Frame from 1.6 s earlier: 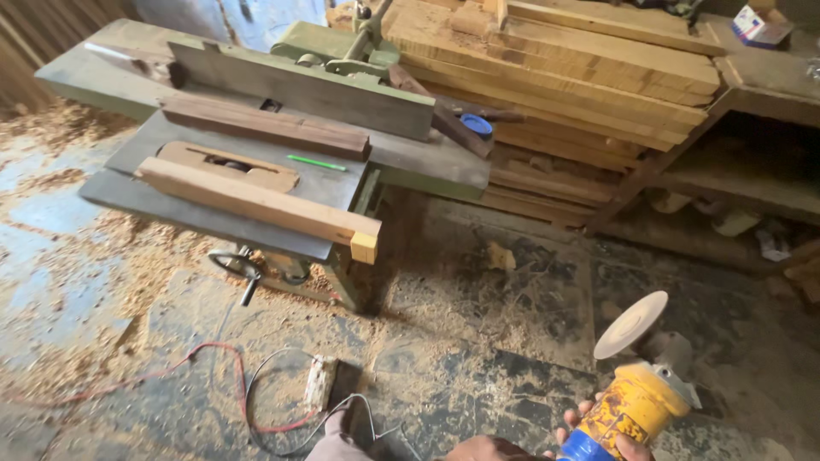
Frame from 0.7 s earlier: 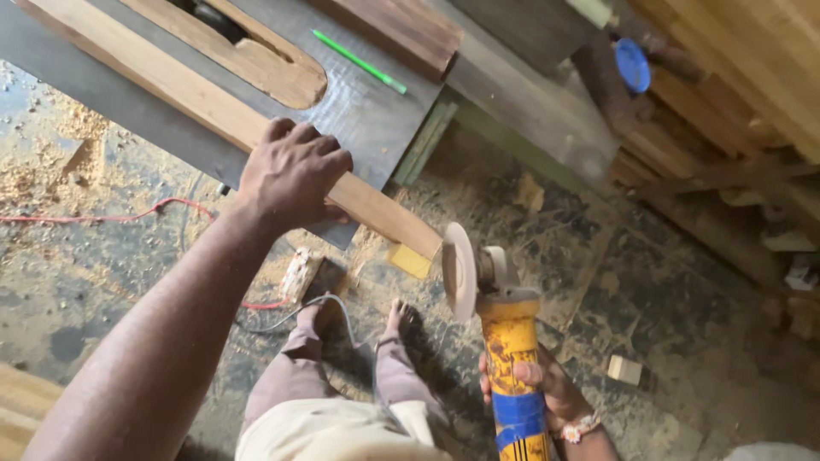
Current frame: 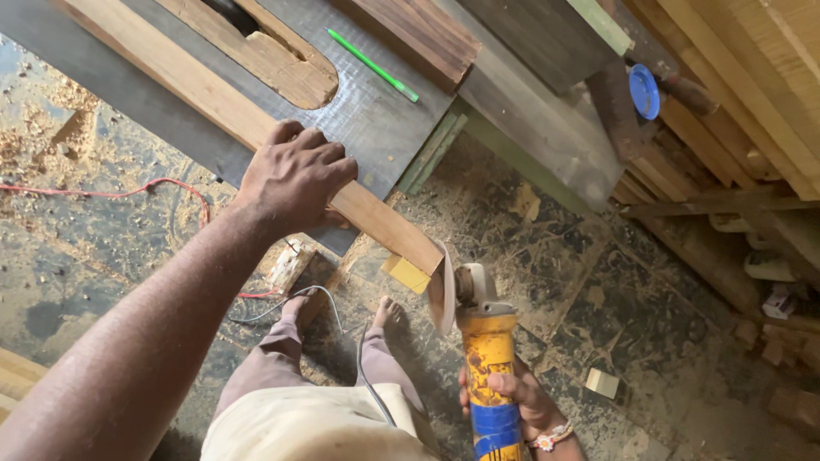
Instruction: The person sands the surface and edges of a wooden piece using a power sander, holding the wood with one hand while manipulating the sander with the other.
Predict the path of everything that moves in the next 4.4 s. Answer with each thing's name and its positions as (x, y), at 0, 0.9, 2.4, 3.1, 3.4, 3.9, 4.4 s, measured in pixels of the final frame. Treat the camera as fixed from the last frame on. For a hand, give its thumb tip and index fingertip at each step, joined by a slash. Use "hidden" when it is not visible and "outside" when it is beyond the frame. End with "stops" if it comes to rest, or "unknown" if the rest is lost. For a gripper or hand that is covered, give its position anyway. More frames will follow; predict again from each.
yellow and blue power sander: (488, 351) (511, 341) (497, 345) (497, 351) (491, 352) (476, 369) (476, 374)
long light wooden piece with yellow end block: (250, 123) (256, 128) (263, 126) (298, 115) (298, 123) (297, 134) (287, 137)
left hand: (343, 225)/(347, 172) (341, 227)/(344, 173) (339, 233)/(342, 175) (318, 233)/(343, 180) (316, 231)/(340, 182) (327, 236)/(341, 184) (333, 238)/(340, 183)
right hand: (496, 379)/(470, 359) (520, 367)/(492, 350) (509, 376)/(483, 361) (511, 381)/(475, 352) (502, 385)/(472, 361) (481, 405)/(454, 372) (477, 409)/(454, 379)

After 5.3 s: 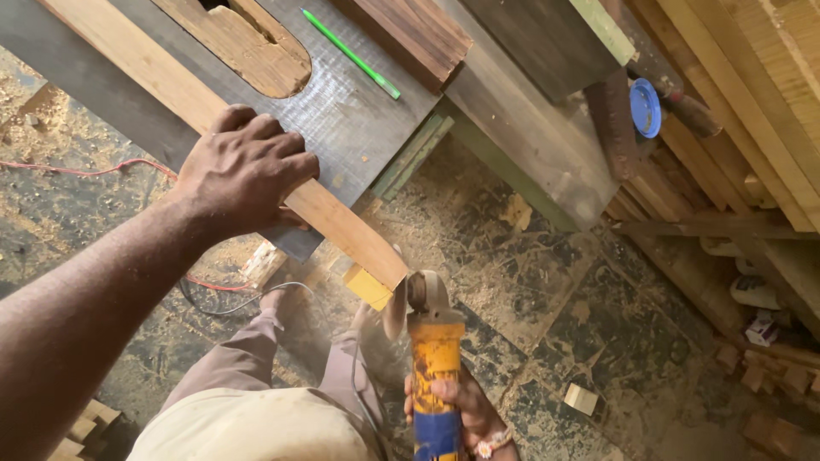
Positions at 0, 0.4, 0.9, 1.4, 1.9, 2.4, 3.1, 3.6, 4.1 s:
yellow and blue power sander: (436, 356) (443, 362) (467, 367) (452, 357) (457, 355) (448, 354) (445, 377) (426, 371) (447, 363)
long light wooden piece with yellow end block: (209, 115) (206, 117) (181, 128) (185, 135) (183, 137) (180, 137) (190, 120) (195, 116) (204, 121)
left hand: (297, 226)/(307, 168) (292, 222)/(303, 172) (266, 203)/(288, 193) (271, 204)/(295, 194) (273, 214)/(295, 198) (270, 206)/(289, 198) (282, 217)/(295, 177) (293, 229)/(299, 175) (294, 231)/(302, 175)
right hand: (436, 388)/(415, 369) (446, 399)/(423, 370) (466, 406)/(447, 374) (450, 394)/(437, 359) (455, 399)/(445, 353) (445, 394)/(438, 351) (443, 418)/(426, 371) (424, 409)/(410, 366) (448, 397)/(426, 364)

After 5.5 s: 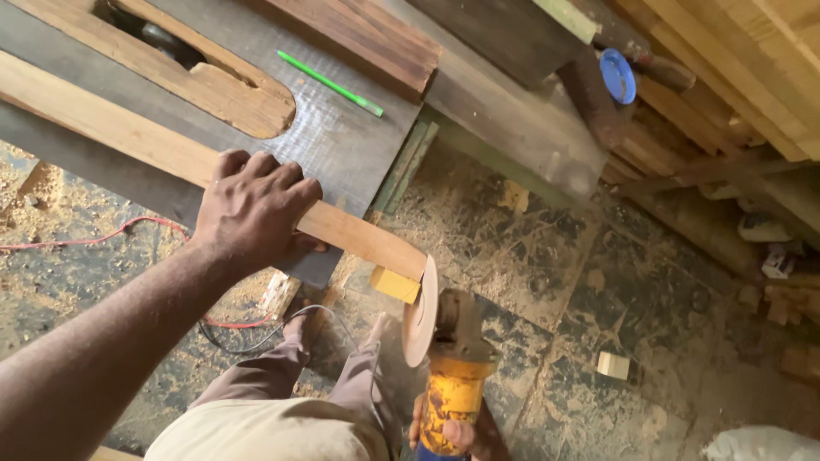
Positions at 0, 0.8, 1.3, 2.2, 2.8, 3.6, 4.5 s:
yellow and blue power sander: (452, 388) (444, 350) (458, 335) (452, 332) (443, 321) (457, 334) (454, 315)
long light wooden piece with yellow end block: (195, 164) (181, 301) (184, 293) (188, 295) stops
left hand: (318, 250)/(307, 195) (327, 254)/(301, 221) stops
right hand: (448, 422)/(430, 378) (439, 386)/(422, 358) (454, 366)/(434, 342) (448, 359)/(431, 335) (440, 345)/(421, 329) (452, 364)/(432, 341) (449, 341)/(433, 323)

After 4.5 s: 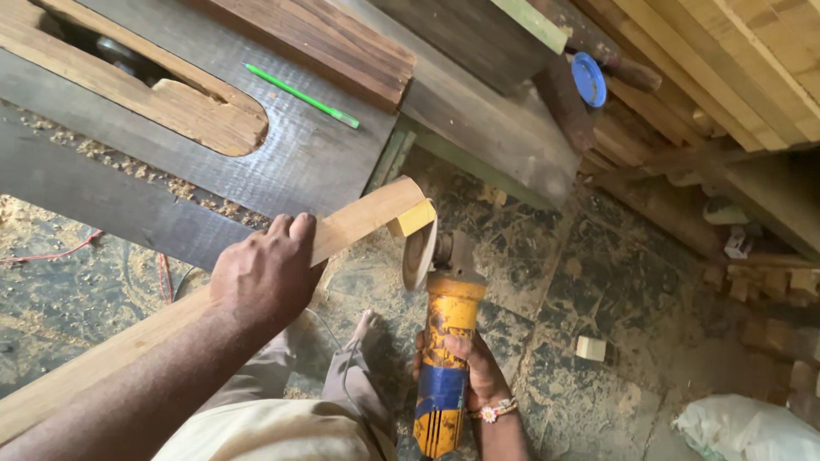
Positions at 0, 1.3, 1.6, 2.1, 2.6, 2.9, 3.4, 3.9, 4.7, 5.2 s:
yellow and blue power sander: (451, 318) (454, 329) (455, 325) (453, 326) (451, 326) (453, 325) (449, 324) (443, 337) (469, 326) (479, 326)
left hand: (320, 262)/(299, 235) (315, 263)/(299, 236) (319, 265)/(301, 235) (319, 264)/(299, 237) (321, 263)/(302, 235) (320, 262)/(300, 235) (323, 263)/(301, 236) (324, 229)/(299, 222) stops
right hand: (449, 344)/(430, 326) (452, 356)/(428, 338) (450, 354)/(425, 340) (448, 354)/(422, 339) (448, 354)/(423, 338) (449, 356)/(422, 339) (448, 353)/(425, 333) (453, 355)/(422, 338) (478, 346)/(446, 327) (488, 353)/(458, 334)

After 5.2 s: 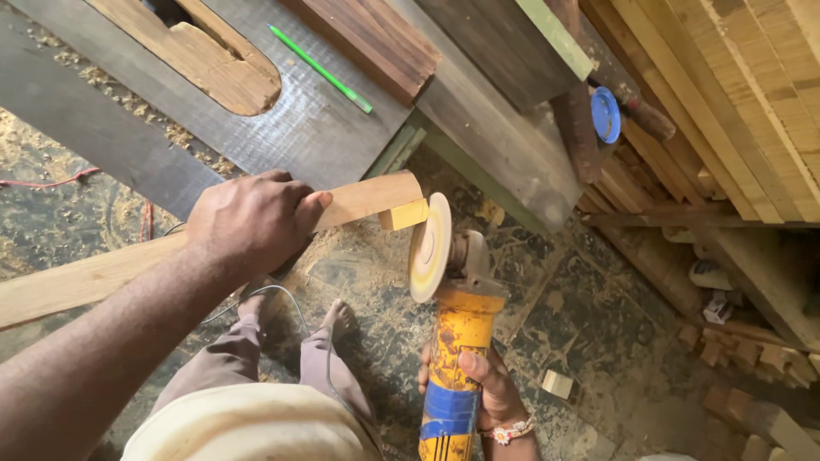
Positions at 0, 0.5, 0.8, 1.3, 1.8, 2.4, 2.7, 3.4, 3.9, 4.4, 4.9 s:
yellow and blue power sander: (463, 329) (459, 324) (438, 321) (419, 324) (415, 325) (406, 329) (409, 325) (407, 333) (408, 328) (405, 319) (416, 320)
long light wooden piece with yellow end block: (167, 254) (163, 252) (160, 251) (156, 248) (157, 239) stops
left hand: (323, 198)/(304, 212) (321, 197)/(302, 208) (325, 196)/(305, 207) (328, 192)/(311, 202) (326, 187)/(308, 200) (323, 187)/(305, 200) (321, 186)/(306, 195) (318, 187)/(302, 194) stops
right hand: (467, 356)/(439, 333) (461, 354)/(435, 331) (439, 344)/(416, 324) (416, 344)/(394, 328) (406, 351)/(387, 331) (396, 351)/(373, 335) (398, 348)/(383, 327) (404, 359)/(384, 331) (401, 353)/(383, 330) (394, 343)/(379, 324) (414, 343)/(394, 323)

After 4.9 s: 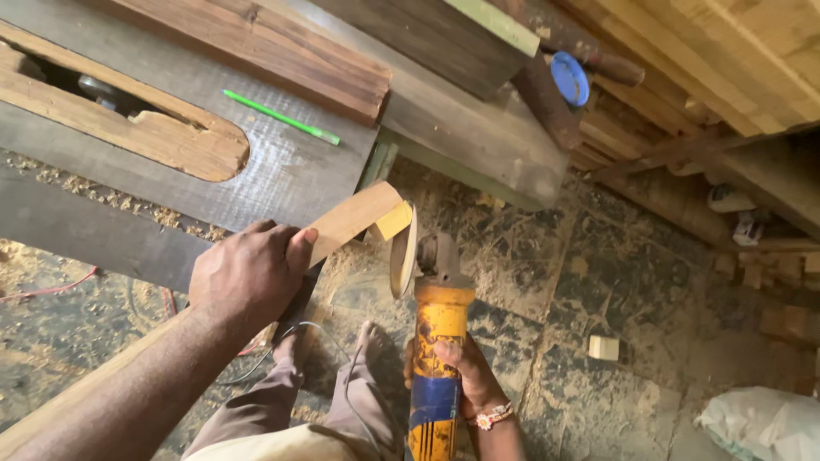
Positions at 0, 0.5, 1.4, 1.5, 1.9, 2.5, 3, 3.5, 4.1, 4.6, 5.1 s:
yellow and blue power sander: (439, 323) (457, 311) (474, 322) (482, 320) (486, 316) (482, 305) (480, 311) (495, 323) (507, 329) (500, 327) (499, 347)
long light wooden piece with yellow end block: (179, 319) (178, 333) (163, 322) (166, 319) (167, 320) (163, 320) (163, 317) (162, 291) (173, 271) stops
left hand: (309, 232)/(297, 244) (312, 238)/(300, 250) (312, 246)/(296, 257) (311, 247)/(295, 258) (311, 248)/(295, 258) (308, 249)/(292, 255) (312, 258)/(298, 258) (325, 273)/(290, 276) (331, 278)/(289, 268) stops
right hand: (442, 346)/(420, 331) (465, 334)/(443, 322) (485, 347)/(458, 338) (494, 347)/(466, 335) (501, 343)/(472, 336) (496, 328)/(467, 317) (496, 334)/(466, 324) (511, 350)/(483, 341) (527, 355)/(494, 340) (520, 355)/(490, 338) (517, 376)/(484, 352)

